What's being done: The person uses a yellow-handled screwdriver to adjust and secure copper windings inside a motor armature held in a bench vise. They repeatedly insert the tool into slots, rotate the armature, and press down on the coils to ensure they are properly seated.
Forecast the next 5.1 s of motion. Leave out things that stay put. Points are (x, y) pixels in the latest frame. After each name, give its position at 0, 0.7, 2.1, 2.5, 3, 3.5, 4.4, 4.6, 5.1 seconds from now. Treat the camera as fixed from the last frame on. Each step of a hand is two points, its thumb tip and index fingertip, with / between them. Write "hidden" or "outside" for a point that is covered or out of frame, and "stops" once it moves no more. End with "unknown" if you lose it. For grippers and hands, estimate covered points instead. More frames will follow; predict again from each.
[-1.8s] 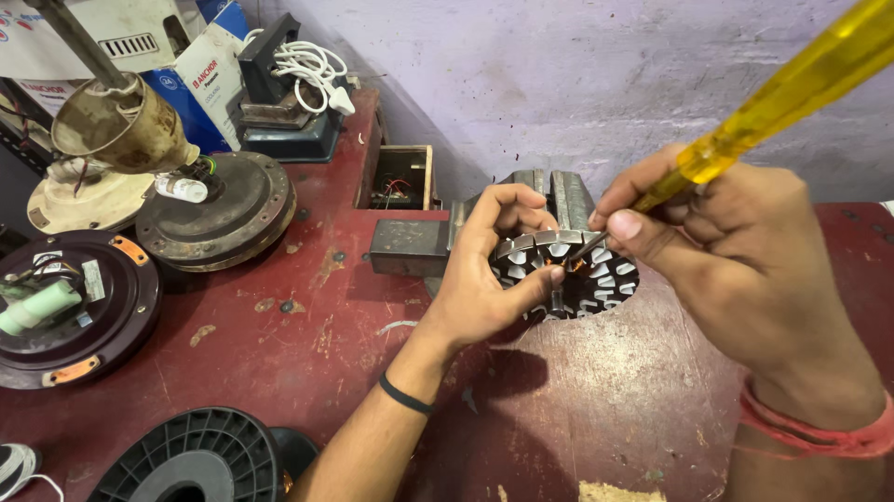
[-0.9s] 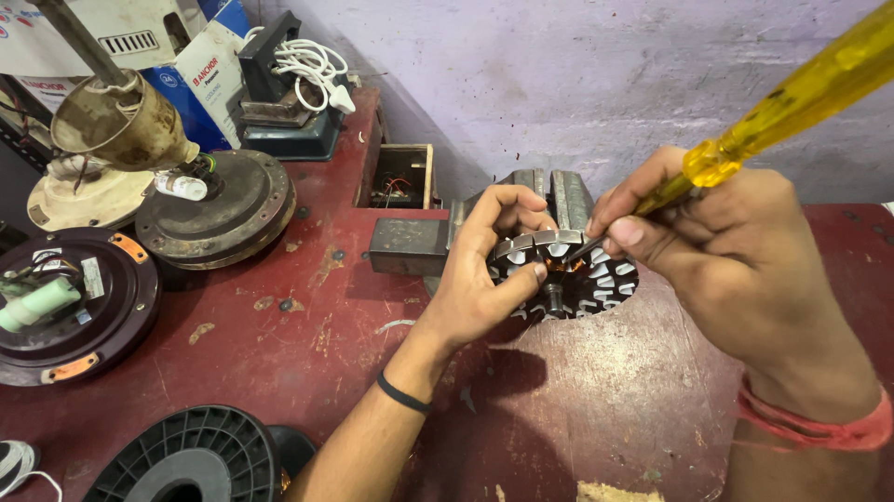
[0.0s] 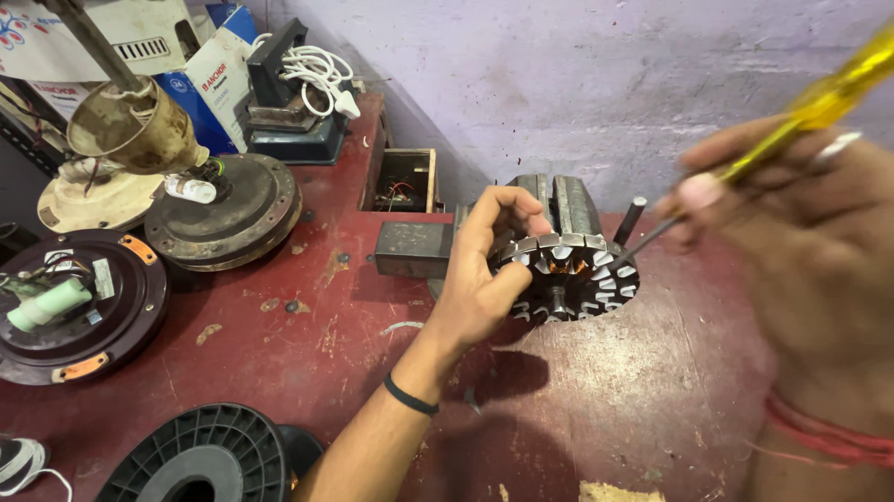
yellow-handled screwdriver: (789, 128) (646, 280) stops
round slotted motor armature: (564, 278) (565, 278) (555, 277) (556, 271) (542, 274) (561, 279) (565, 280) (566, 279) (558, 282)
left hand: (522, 264)/(536, 209) (521, 279)/(561, 233) (558, 291)/(543, 279) (548, 310)/(546, 297) (481, 231)/(517, 209) (555, 295)/(545, 276) (533, 269)/(553, 229) (541, 276)/(552, 235) (544, 286)/(536, 230)
right hand: (708, 183)/(701, 166) (646, 304)/(654, 311) (591, 279)/(590, 261) (589, 341)/(574, 333) (549, 383)/(534, 353) (614, 303)/(609, 286) (584, 271)/(577, 220) (580, 277)/(577, 226) (559, 271)/(553, 247)

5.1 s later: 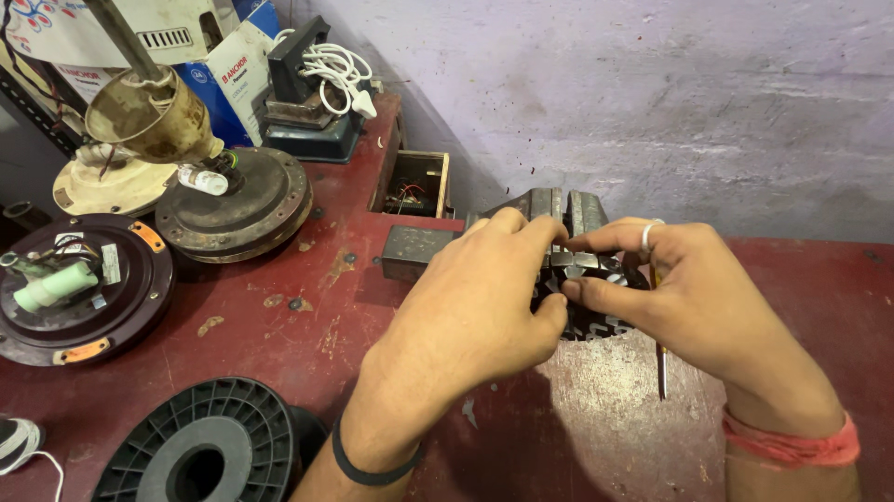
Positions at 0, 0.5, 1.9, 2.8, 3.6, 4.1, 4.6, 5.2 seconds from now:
round slotted motor armature: (570, 293) (570, 288) (568, 288) (569, 287) (570, 288) (573, 287) (574, 256) (575, 318)
left hand: (557, 296)/(551, 240) (550, 353)/(518, 349) (552, 385)/(540, 377) (584, 398)/(561, 397) (571, 413)/(553, 409) (603, 427)/(561, 416) (574, 267)/(589, 206) (562, 334)/(588, 269)
right hand: (571, 282)/(567, 257) (583, 288)/(566, 263) (573, 297)/(558, 256) (560, 284)/(561, 270) (571, 295)/(576, 274) (565, 292)/(567, 266) (744, 251)/(731, 258) (726, 326)/(718, 347)

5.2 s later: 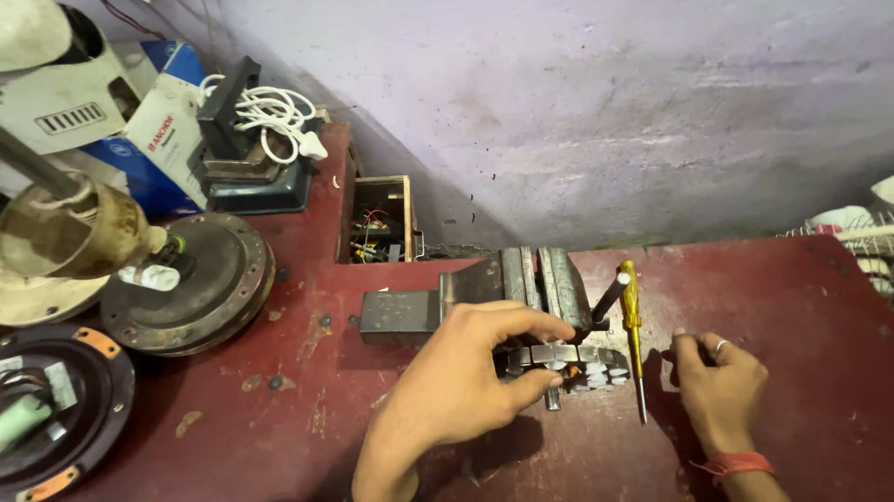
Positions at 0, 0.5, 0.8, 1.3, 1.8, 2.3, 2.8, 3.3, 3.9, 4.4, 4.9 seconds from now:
black spool of copper wire: (315, 478) (315, 478) (315, 478) outside outside outside outside outside outside stops
round slotted motor armature: (562, 370) (570, 350) (570, 350) (570, 350) (570, 350) (570, 350) (570, 350) (570, 350) (568, 338) stops
left hand: (554, 381)/(567, 332) outside/(521, 484) outside outside/(277, 439) outside/(333, 446) outside/(297, 417) outside/(247, 459) outside/(350, 499) (542, 362)/(580, 351) (547, 365)/(583, 352) (563, 359)/(571, 342)
right hand: (684, 332)/(681, 348) (700, 366)/(706, 377) (713, 370)/(712, 383) (683, 389)/(670, 394) outside outside (679, 499)/outside outside outside (616, 384)/(587, 392) (596, 325)/(592, 316)

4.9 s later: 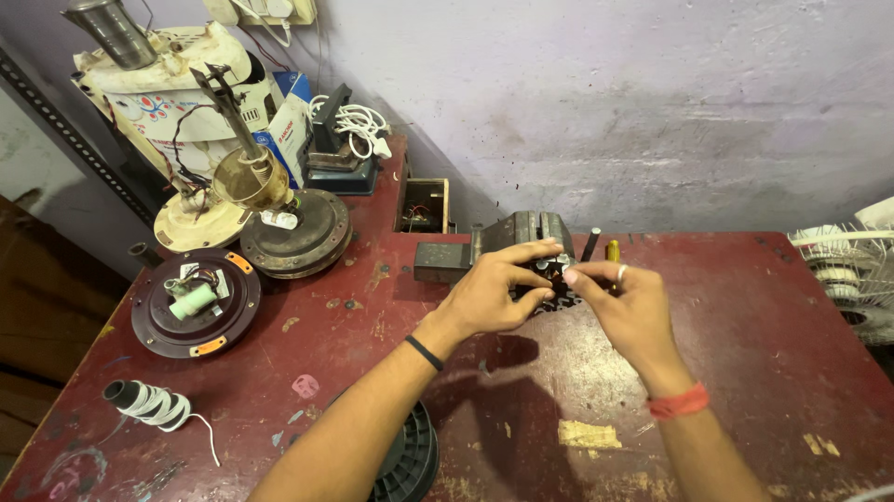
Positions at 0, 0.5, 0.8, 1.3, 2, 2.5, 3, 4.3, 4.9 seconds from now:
left hand: (547, 296)/(553, 285) (538, 272)/(535, 250) (532, 268)/(530, 248) (529, 271)/(531, 252) (516, 274)/(529, 249) (525, 279)/(535, 254) (531, 274)/(548, 255) (530, 276)/(535, 257) (533, 275)/(537, 257)
right hand: (573, 278)/(571, 273) (546, 249)/(548, 239) (563, 266)/(573, 254) (550, 259)/(542, 247) (550, 287)/(567, 248) (569, 299)/(573, 290) (587, 292)/(593, 282) (576, 367)/(565, 356) (581, 376)/(569, 361)

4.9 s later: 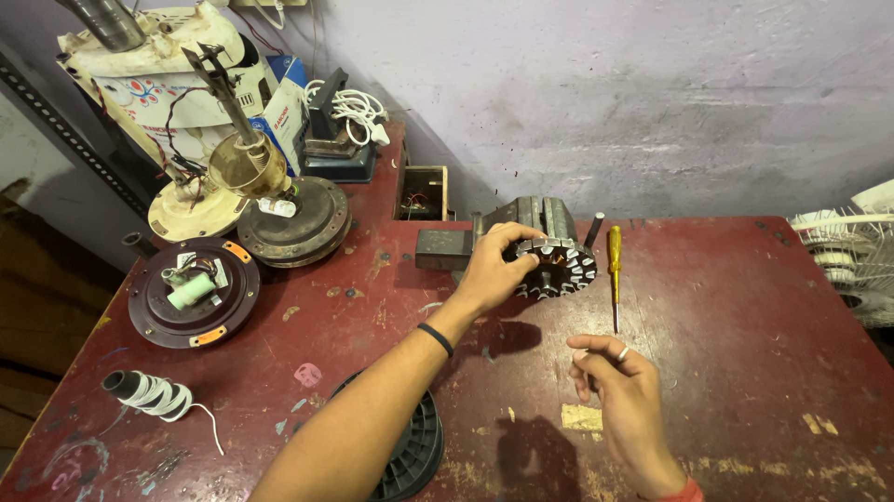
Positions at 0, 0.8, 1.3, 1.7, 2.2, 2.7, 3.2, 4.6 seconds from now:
yellow-handled screwdriver: (615, 275) (615, 275) (615, 275) (615, 266) (652, 255) (695, 220) (630, 207) (602, 328)
left hand: (535, 259)/(539, 240) (530, 262)/(542, 248) (523, 256)/(533, 234) (525, 261)/(544, 220) (521, 258)/(539, 221) (517, 257)/(539, 219) (523, 256)/(540, 222) (549, 265)/(550, 227)
right hand: (584, 359)/(572, 345) (565, 271)/(565, 270) (574, 267)/(574, 267) (605, 318)/(625, 313) (622, 307)/(625, 298) (595, 243)/(586, 244) (562, 242)/(566, 239) (579, 303)/(583, 303)

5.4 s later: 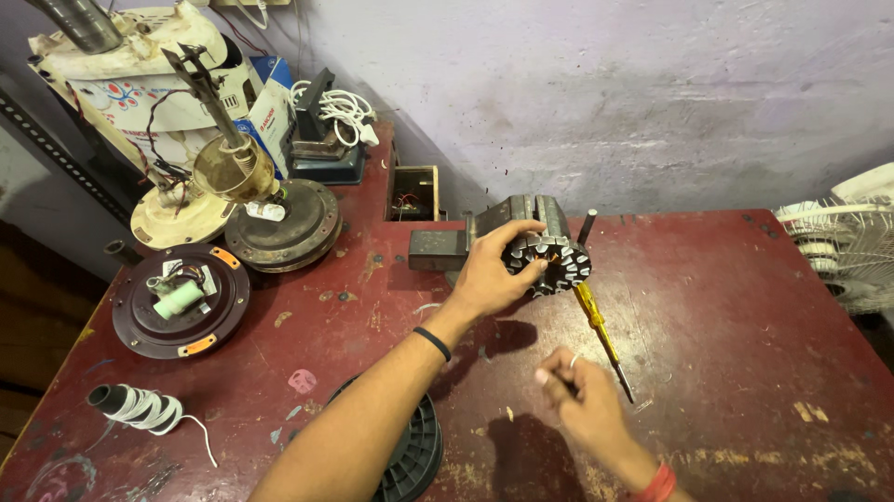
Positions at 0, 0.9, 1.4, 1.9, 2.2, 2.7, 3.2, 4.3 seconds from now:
left hand: (543, 264)/(543, 226) (541, 262)/(529, 225) (542, 265)/(524, 230) (540, 262)/(525, 233) (535, 278)/(550, 267) (542, 272)/(530, 260) (530, 269)/(559, 243) (521, 247)/(535, 239)
right hand: (542, 379)/(543, 387) (550, 290)/(546, 283) (542, 399)/(540, 391) (548, 338)/(542, 336) (541, 436)/(539, 430) (586, 281)/(582, 277) (583, 275)/(574, 267) (593, 299)/(588, 292)

